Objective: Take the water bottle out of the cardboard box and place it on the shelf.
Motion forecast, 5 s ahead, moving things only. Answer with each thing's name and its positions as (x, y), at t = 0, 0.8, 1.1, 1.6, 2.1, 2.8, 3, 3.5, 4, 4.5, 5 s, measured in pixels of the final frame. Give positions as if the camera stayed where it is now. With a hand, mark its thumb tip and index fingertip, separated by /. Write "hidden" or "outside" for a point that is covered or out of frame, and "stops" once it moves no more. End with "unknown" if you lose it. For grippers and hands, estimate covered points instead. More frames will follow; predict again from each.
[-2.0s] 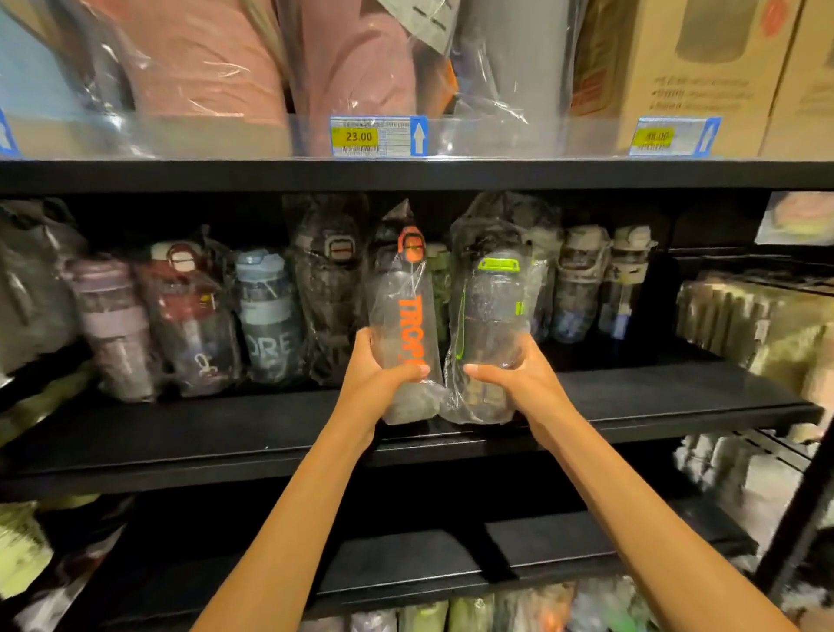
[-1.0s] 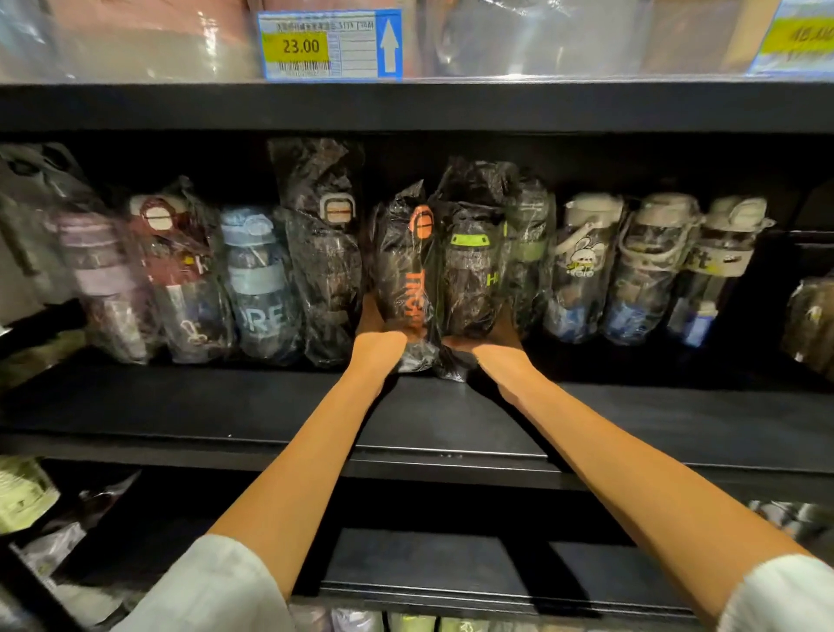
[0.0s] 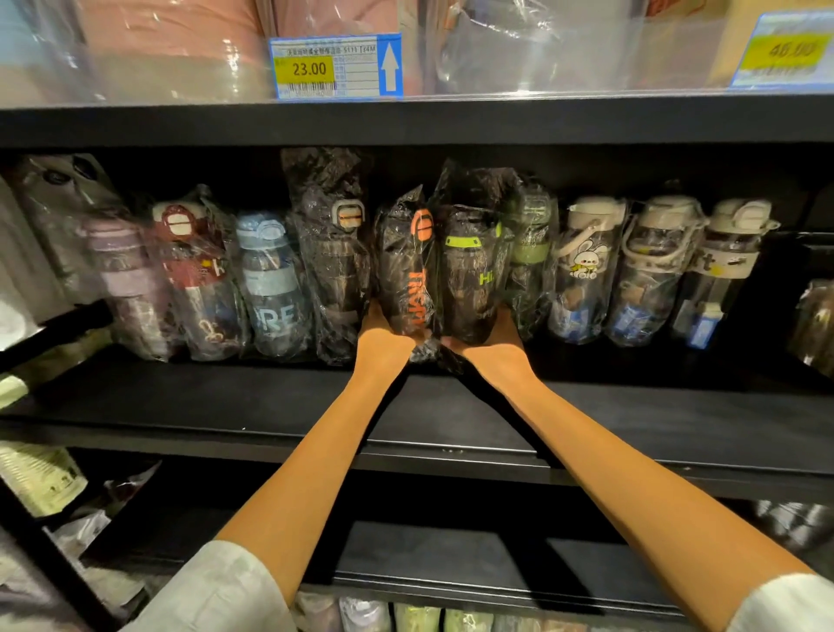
left hand: (425, 335)/(383, 305) (208, 572)/(149, 541) outside outside outside outside outside outside outside outside outside
right hand: (439, 335)/(487, 307) (263, 555)/(272, 474) outside outside outside outside outside outside outside outside outside

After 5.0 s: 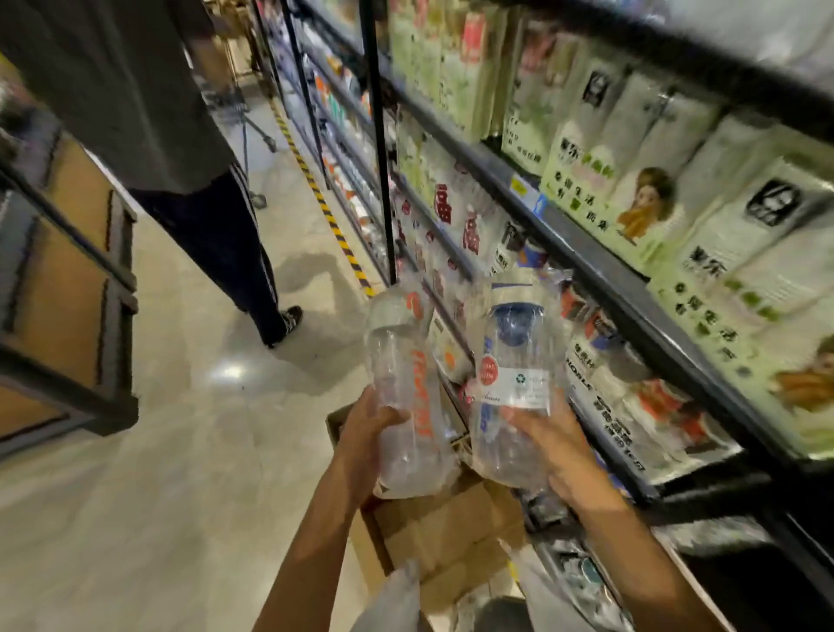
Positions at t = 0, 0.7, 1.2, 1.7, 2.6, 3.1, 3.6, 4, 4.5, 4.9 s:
frosted bottle with cream lid and orange lettering: (407, 394) (649, 607) hidden hidden hidden hidden hidden hidden hidden hidden
blue-tinted bottle with cream lid and white label: (513, 384) outside hidden hidden hidden hidden hidden hidden hidden hidden
left hand: (412, 408)/(408, 387) outside/(642, 570) unknown
right hand: (493, 418)/(516, 369) outside unknown

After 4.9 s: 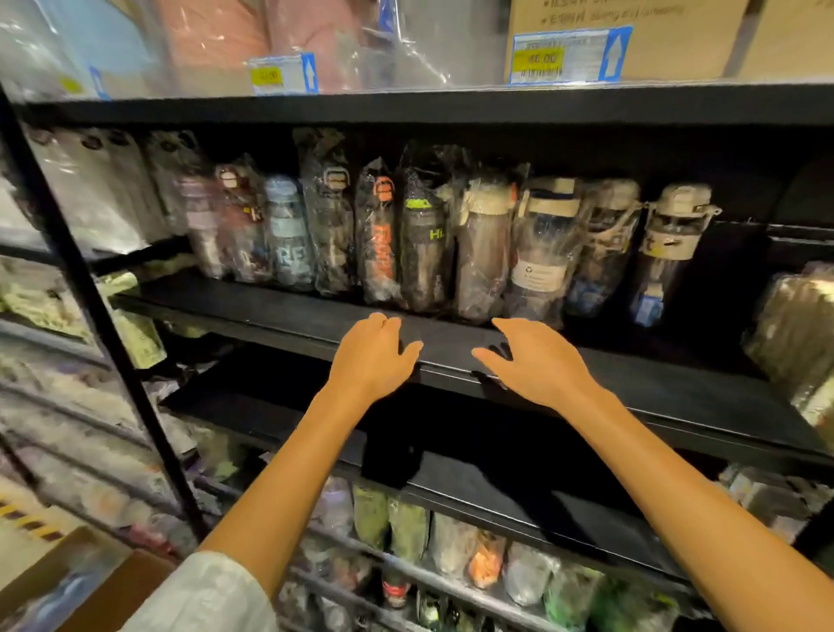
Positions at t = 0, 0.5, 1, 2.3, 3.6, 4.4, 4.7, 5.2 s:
tall clear bottle with olive green lid: hidden (86, 568) (86, 568) (86, 568) (91, 568) (33, 541) outside outside
left hand: (418, 342)/(393, 326) (204, 481)/(166, 464) outside outside outside outside outside outside
right hand: (475, 348)/(497, 324) (250, 466)/(267, 404) (29, 563)/(61, 510) outside (77, 587)/(111, 567) (27, 549)/(50, 540) outside/(26, 492) outside

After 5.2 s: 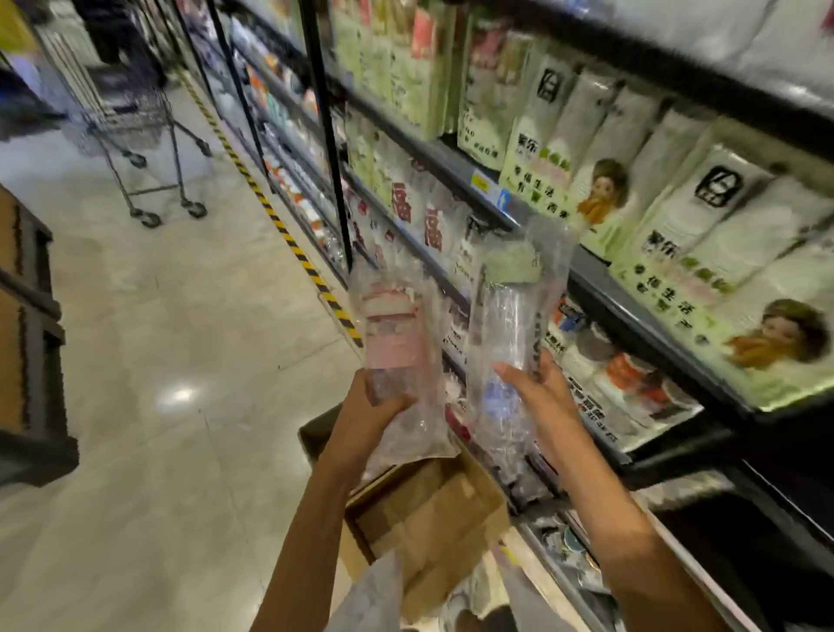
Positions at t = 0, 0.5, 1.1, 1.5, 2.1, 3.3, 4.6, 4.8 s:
clear bottle with pink band and strap: (397, 365) (620, 522) hidden hidden hidden hidden hidden hidden
tall clear bottle with olive green lid: (508, 345) outside hidden hidden hidden hidden hidden hidden
left hand: (416, 396)/(399, 371) (601, 568)/(609, 504) unknown
right hand: (494, 361)/(518, 337) outside/(828, 587) unknown

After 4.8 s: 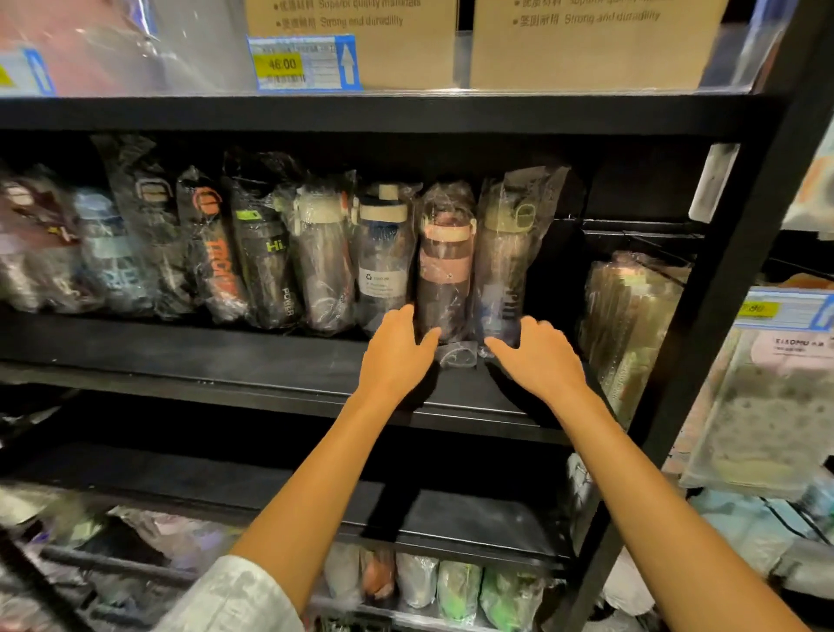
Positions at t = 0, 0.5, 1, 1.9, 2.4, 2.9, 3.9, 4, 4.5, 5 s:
left hand: (438, 329)/(412, 313) (234, 481)/(197, 481) outside outside outside outside outside outside outside outside
right hand: (485, 338)/(519, 333) (289, 449)/(303, 397) outside outside outside outside outside outside outside outside

